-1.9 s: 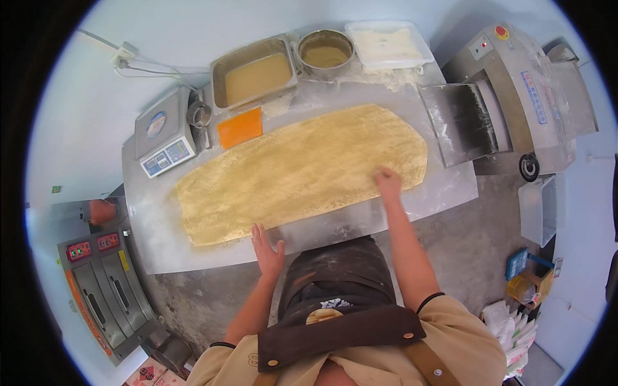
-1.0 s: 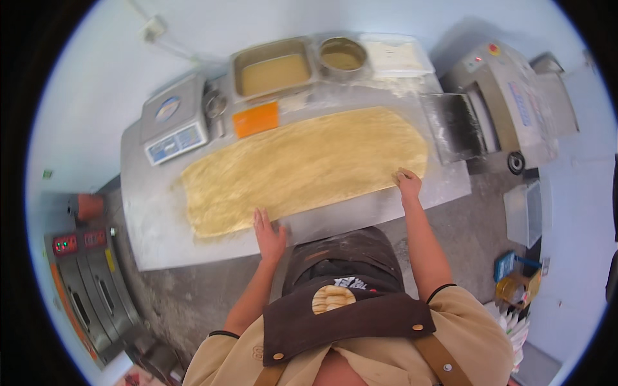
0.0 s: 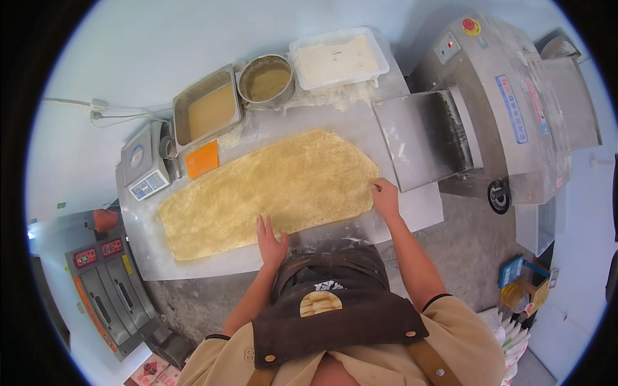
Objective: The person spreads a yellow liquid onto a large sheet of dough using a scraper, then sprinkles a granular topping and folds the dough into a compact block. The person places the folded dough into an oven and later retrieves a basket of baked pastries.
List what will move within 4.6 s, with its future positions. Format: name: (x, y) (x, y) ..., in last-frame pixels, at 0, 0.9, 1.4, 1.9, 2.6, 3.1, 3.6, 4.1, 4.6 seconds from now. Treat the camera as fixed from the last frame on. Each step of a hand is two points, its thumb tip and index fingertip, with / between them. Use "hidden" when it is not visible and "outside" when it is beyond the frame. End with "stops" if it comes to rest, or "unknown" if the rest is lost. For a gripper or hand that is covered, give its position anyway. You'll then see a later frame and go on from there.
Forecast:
left hand: (284, 232)/(267, 212) (276, 251)/(256, 236) unknown
right hand: (376, 180)/(374, 175) (337, 161)/(340, 137) (300, 122)/(298, 106) (315, 79)/(324, 67) (320, 71)/(317, 65) (330, 64)/(326, 59) (322, 146)/(321, 137) (339, 85)/(341, 72) (311, 65)/(309, 67)

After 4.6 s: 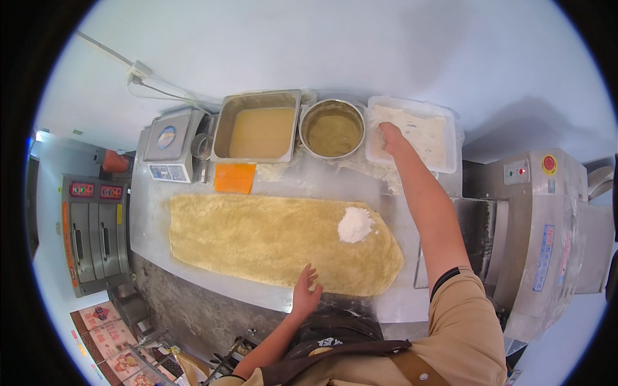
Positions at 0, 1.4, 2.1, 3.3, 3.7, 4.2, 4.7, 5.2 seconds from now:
left hand: (318, 286)/(308, 263) (317, 258)/(310, 235) (321, 200)/(336, 192) (181, 208)/(180, 191) (178, 211)/(176, 194) (177, 216)/(177, 200) (188, 219)/(183, 202) (236, 222)/(229, 202)
right hand: (378, 124)/(375, 123) (380, 248)/(389, 230) (331, 220)/(337, 200) (190, 213)/(187, 194) (188, 215)/(186, 194) (187, 226)/(180, 208) (203, 238)/(196, 222) (285, 273)/(286, 259)

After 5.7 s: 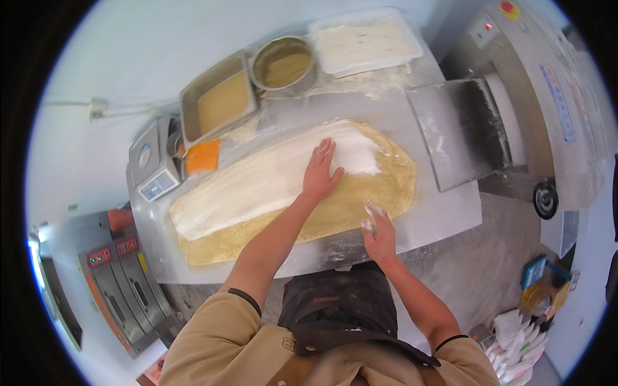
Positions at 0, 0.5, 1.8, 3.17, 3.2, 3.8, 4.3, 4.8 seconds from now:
left hand: (339, 169)/(333, 142) (394, 183)/(403, 154) (365, 214)/(362, 176) (211, 272)/(195, 273) (209, 270)/(194, 271) (207, 244)/(187, 233) unknown
right hand: (367, 222)/(368, 206) (415, 219)/(420, 205) (383, 193)/(383, 162) (202, 255)/(189, 242) (203, 257)/(189, 244) (216, 242)/(203, 230) (302, 224)/(296, 204) (406, 227)/(415, 209)

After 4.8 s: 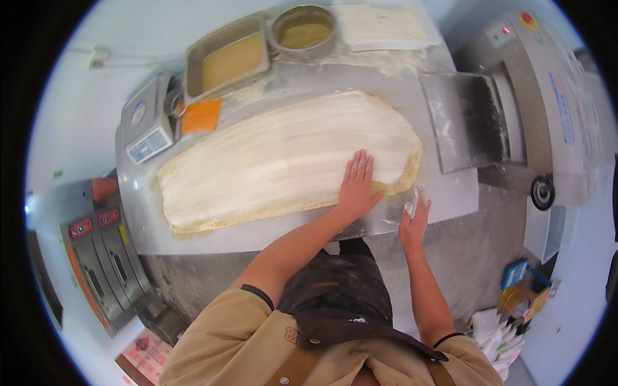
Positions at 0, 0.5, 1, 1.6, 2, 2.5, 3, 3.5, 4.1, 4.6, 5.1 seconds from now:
large sheet of dough: (295, 159) (295, 159) (295, 159) (295, 159) (295, 159) (295, 159) (295, 159) (283, 160) (298, 147) (302, 152) (308, 156)
left hand: (381, 191)/(370, 155) (416, 198)/(423, 164) (326, 219)/(312, 188) (246, 238)/(220, 225) (218, 245)/(197, 238) (191, 240)/(179, 237) (193, 228)/(178, 225) (188, 212)/(185, 214) (207, 209)/(202, 210) (248, 208)/(234, 202) (292, 203)/(263, 190)
right hand: (408, 204)/(417, 188) (427, 186)/(438, 170) (372, 188)/(374, 161) (273, 180)/(276, 154) (218, 207)/(215, 183) (191, 234)/(181, 214) (211, 236)/(195, 219) (178, 186)/(169, 184) (190, 157)/(189, 161) (325, 143)/(318, 121) (410, 142)/(424, 141)

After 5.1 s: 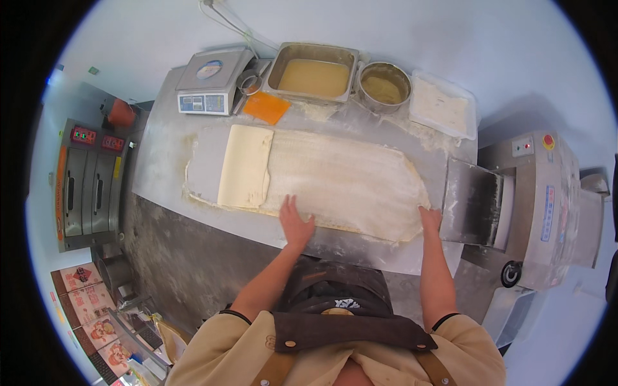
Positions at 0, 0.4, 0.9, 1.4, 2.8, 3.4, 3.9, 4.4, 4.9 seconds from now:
large sheet of dough: (323, 183) (327, 182) (305, 175) (299, 178) (312, 171) (326, 178) (326, 181) (324, 179) (306, 188)
left hand: (312, 215)/(294, 195) (356, 219)/(349, 198) (304, 190)/(308, 187) (291, 200)/(285, 196) (298, 202)/(290, 195) (355, 221)/(349, 206) (357, 232)/(355, 213) (354, 238)/(352, 214) (216, 191)/(191, 196)
right hand: (420, 206)/(431, 209) (407, 204)/(415, 196) (291, 178)/(297, 176) (266, 146)/(266, 137) (310, 139)/(302, 140) (364, 169)/(357, 159) (356, 151)/(363, 141) (357, 148)/(360, 133) (218, 145)/(219, 124)

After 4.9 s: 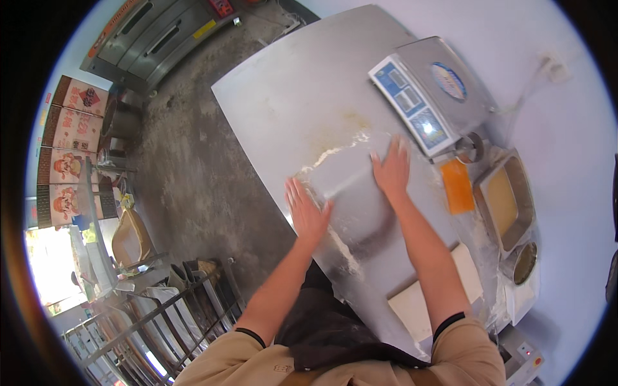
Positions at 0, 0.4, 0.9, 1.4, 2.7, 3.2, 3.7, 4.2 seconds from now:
large sheet of dough: (435, 294) (435, 294) (442, 292) (442, 288) (447, 300) (443, 297) (444, 298) (439, 291)
left hand: (330, 202)/(294, 179) (315, 201)/(315, 154) (378, 277)/(388, 242) (377, 296)/(401, 267) (425, 354)/(439, 335) (445, 328)/(462, 317) (449, 301)/(468, 288) (448, 278)/(468, 259)
right hand: (373, 155)/(396, 136) (315, 201)/(306, 177) (401, 296)/(397, 277) (388, 309)/(386, 297) (415, 319)/(412, 316) (402, 347)/(419, 342) (436, 339)/(442, 348) (464, 297)/(477, 294)

